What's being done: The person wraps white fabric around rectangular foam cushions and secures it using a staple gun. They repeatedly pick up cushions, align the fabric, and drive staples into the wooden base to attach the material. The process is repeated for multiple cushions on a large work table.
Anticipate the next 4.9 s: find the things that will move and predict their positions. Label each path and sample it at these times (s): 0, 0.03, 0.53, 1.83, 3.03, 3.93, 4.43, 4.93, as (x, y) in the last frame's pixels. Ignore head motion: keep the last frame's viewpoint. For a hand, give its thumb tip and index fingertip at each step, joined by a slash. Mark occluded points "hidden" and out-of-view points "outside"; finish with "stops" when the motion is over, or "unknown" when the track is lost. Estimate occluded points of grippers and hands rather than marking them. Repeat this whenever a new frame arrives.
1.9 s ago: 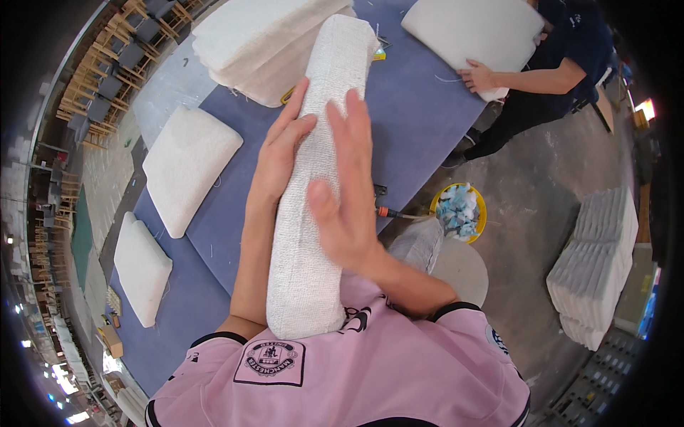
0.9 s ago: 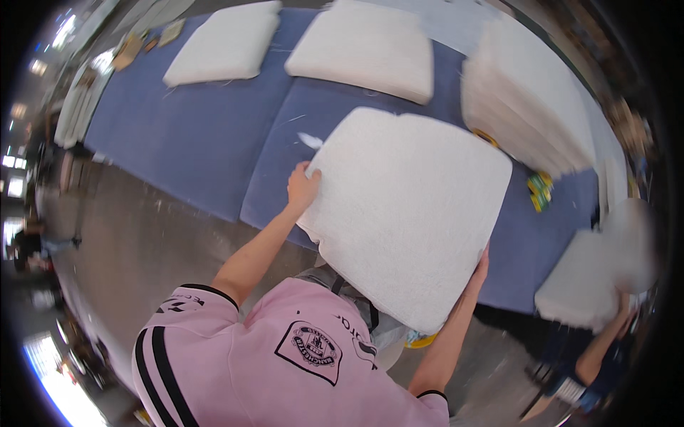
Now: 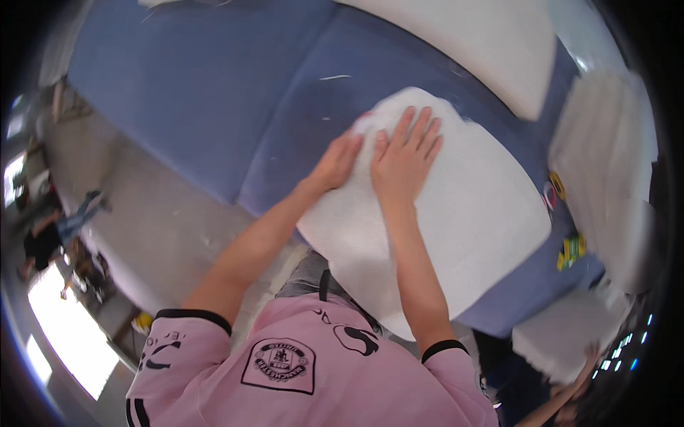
white fabric-covered seat cushion with wooden base: (427, 213) (424, 208) (405, 192) (431, 233) (421, 218) (416, 211) (423, 224) (419, 214)
left hand: (352, 135)/(357, 115) (357, 133)/(361, 113) (363, 148)/(343, 114) (342, 160)/(335, 127) (331, 159)/(326, 130) (330, 154)/(329, 128) (326, 152)/(325, 128) (326, 146)/(321, 122)
right hand: (388, 139)/(418, 116) (379, 128)/(407, 102) (351, 91)/(356, 64) (477, 272)/(486, 267) (372, 236)/(396, 219) (348, 168)/(382, 144) (478, 266)/(488, 262) (359, 184)/(383, 156)

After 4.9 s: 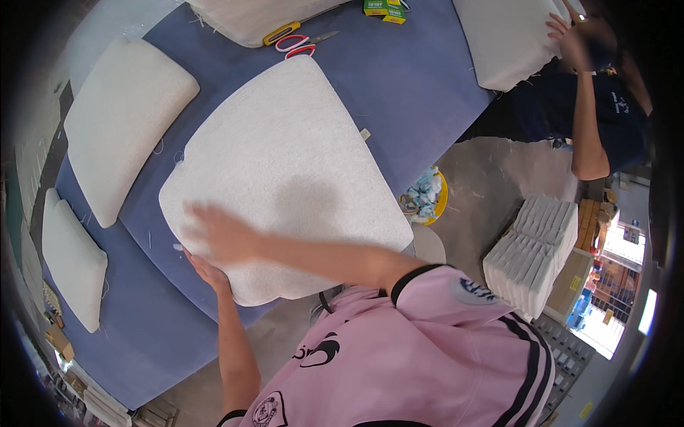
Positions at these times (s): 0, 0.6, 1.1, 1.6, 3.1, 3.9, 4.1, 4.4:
white fabric-covered seat cushion with wooden base: (283, 187) (278, 188) (237, 218) (138, 221) (176, 244) (175, 211) (182, 254) (181, 262)
left hand: (193, 254)/(183, 245) (190, 249)/(186, 236) (133, 314)/(141, 281) (46, 331)/(30, 319) outside (337, 94)/outside (344, 98)/outside (353, 112)/outside
right hand: (200, 254)/(183, 229) (360, 181)/(371, 172) (325, 168)/(325, 159) (298, 152)/(265, 178) (331, 67)/(285, 108) (329, 113)/(302, 140) (337, 119)/(332, 113) (357, 135)/(359, 123)

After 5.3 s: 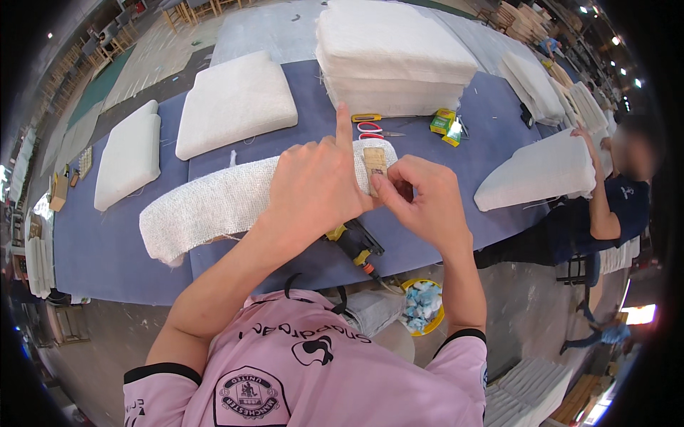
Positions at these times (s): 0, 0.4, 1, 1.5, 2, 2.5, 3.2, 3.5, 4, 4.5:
white fabric-covered seat cushion with wooden base: (265, 201) (266, 204) (300, 170) (287, 159) (266, 161) (258, 156) (259, 148) (263, 160) (261, 163) (275, 167)
yellow and black pneumatic staple gun: (351, 240) (351, 240) (351, 240) (349, 217) (387, 145) (350, 158) (312, 180) (322, 190) (326, 205) (387, 178)
small flat beige measuring strip: (375, 169) (371, 173) (398, 184) (426, 201) stops
left hand: (368, 187)/(334, 112) (368, 193)/(336, 117) (346, 139)/(351, 82) (358, 101)/(358, 64) (348, 108)/(358, 53) (336, 98)/(351, 53) (335, 67)/(343, 58) (354, 106)/(351, 74) (354, 97)/(356, 79) (341, 117)/(377, 92)
right hand: (377, 180)/(394, 187) (376, 186)/(396, 194) (394, 187)/(387, 192) (351, 230)/(360, 205) (368, 154)/(374, 142) (330, 172)/(355, 149) (292, 195)/(318, 148) (306, 206)/(328, 160) (313, 207)/(332, 171) (353, 181)/(363, 164)

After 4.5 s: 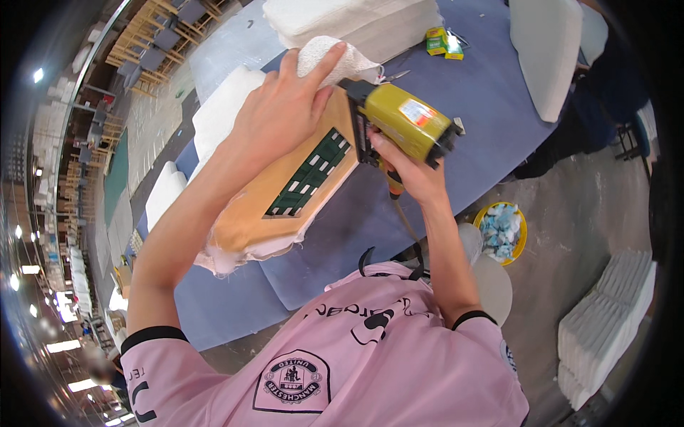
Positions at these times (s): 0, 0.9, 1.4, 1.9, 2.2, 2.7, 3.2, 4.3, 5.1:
white fabric-covered seat cushion with wooden base: (291, 165) (286, 170) (279, 175) (284, 169) (280, 171) (275, 174) (279, 173) (267, 175) (273, 171)
yellow and black pneumatic staple gun: (401, 122) (376, 184) (356, 166) (378, 144) (372, 156) (363, 184) (384, 154) (349, 197) (340, 185)
left hand: (325, 88)/(343, 47) (306, 69)/(306, 94) (312, 102)/(319, 60) (307, 122)/(337, 68) (310, 136)/(339, 69) (284, 90)/(296, 82) (294, 130)/(316, 86) (258, 112)/(274, 92) (273, 160)/(289, 101)
right hand: (371, 140)/(373, 120) (354, 202)/(357, 160) (336, 186)/(344, 148) (355, 166)/(356, 144) (352, 181)/(357, 150) (344, 200)/(346, 153) (353, 168)/(356, 153) (332, 212)/(332, 163) (319, 203)/(321, 177)

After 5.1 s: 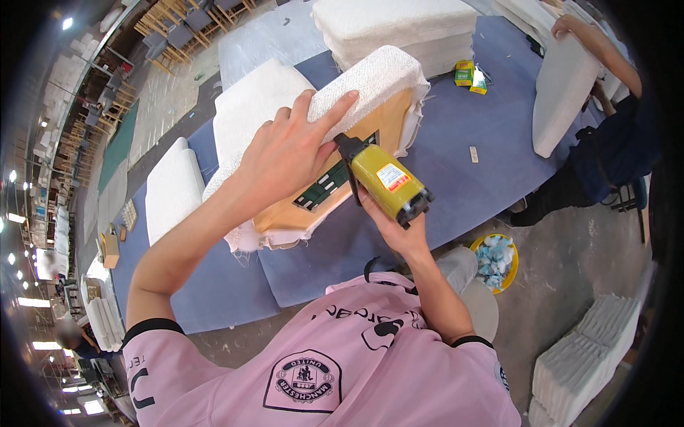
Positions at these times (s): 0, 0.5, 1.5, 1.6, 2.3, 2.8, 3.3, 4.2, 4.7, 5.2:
white fabric-covered seat cushion with wooden base: (321, 155) (317, 160) (314, 153) (314, 154) (307, 160) (306, 156) (311, 162) (306, 157) (306, 154) (297, 161)
yellow and black pneumatic staple gun: (383, 179) (366, 210) (359, 198) (360, 199) (339, 218) (320, 212) (352, 219) (333, 218) (316, 230) (320, 221)
left hand: (321, 145)/(354, 94) (317, 134)/(323, 96) (302, 158)/(333, 113) (302, 159)/(334, 113) (299, 175)/(305, 89) (283, 133)/(284, 110) (290, 124)/(296, 102) (290, 176)/(313, 124) (278, 183)/(313, 121) (258, 141)/(272, 123)
right hand: (358, 194)/(363, 170) (351, 220)/(364, 170) (340, 217)/(353, 164) (340, 217)/(353, 164) (331, 228)/(339, 175) (322, 226)/(322, 163) (335, 237)/(352, 176) (327, 236)/(333, 173) (320, 245)/(314, 187) (323, 234)/(316, 177)

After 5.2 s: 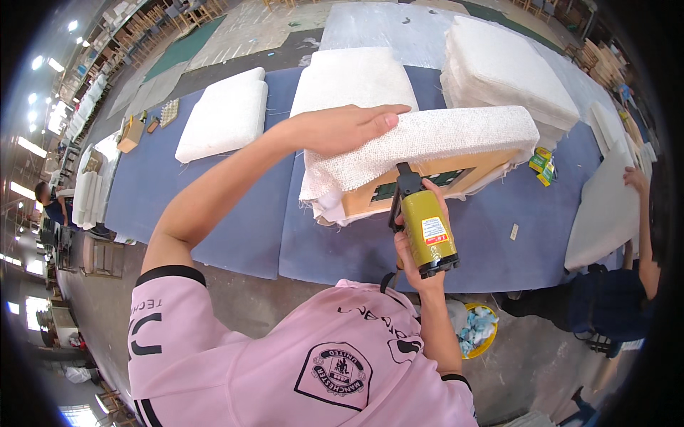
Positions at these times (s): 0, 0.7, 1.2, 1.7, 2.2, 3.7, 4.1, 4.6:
white fabric-covered seat cushion with wooden base: (415, 158) (430, 155) (423, 160) (417, 154) (423, 160) (434, 209) (438, 215) (450, 216)
yellow and black pneumatic staple gun: (425, 224) (409, 228) (398, 235) (402, 228) (377, 245) (471, 259) stops
left hand: (400, 120)/(404, 110) (370, 164)/(425, 141) (374, 174)/(419, 121) (374, 167)/(395, 127) (345, 187)/(398, 138) (366, 269)/(336, 210) (362, 271)/(329, 209) (352, 272)/(335, 212)
right hand: (398, 234)/(424, 182) (381, 235)/(409, 184) (369, 242)/(397, 192) (379, 237)/(405, 189) (357, 248)/(383, 202) (414, 317)/(413, 320) (407, 317)/(409, 302) (439, 309)/(444, 294)

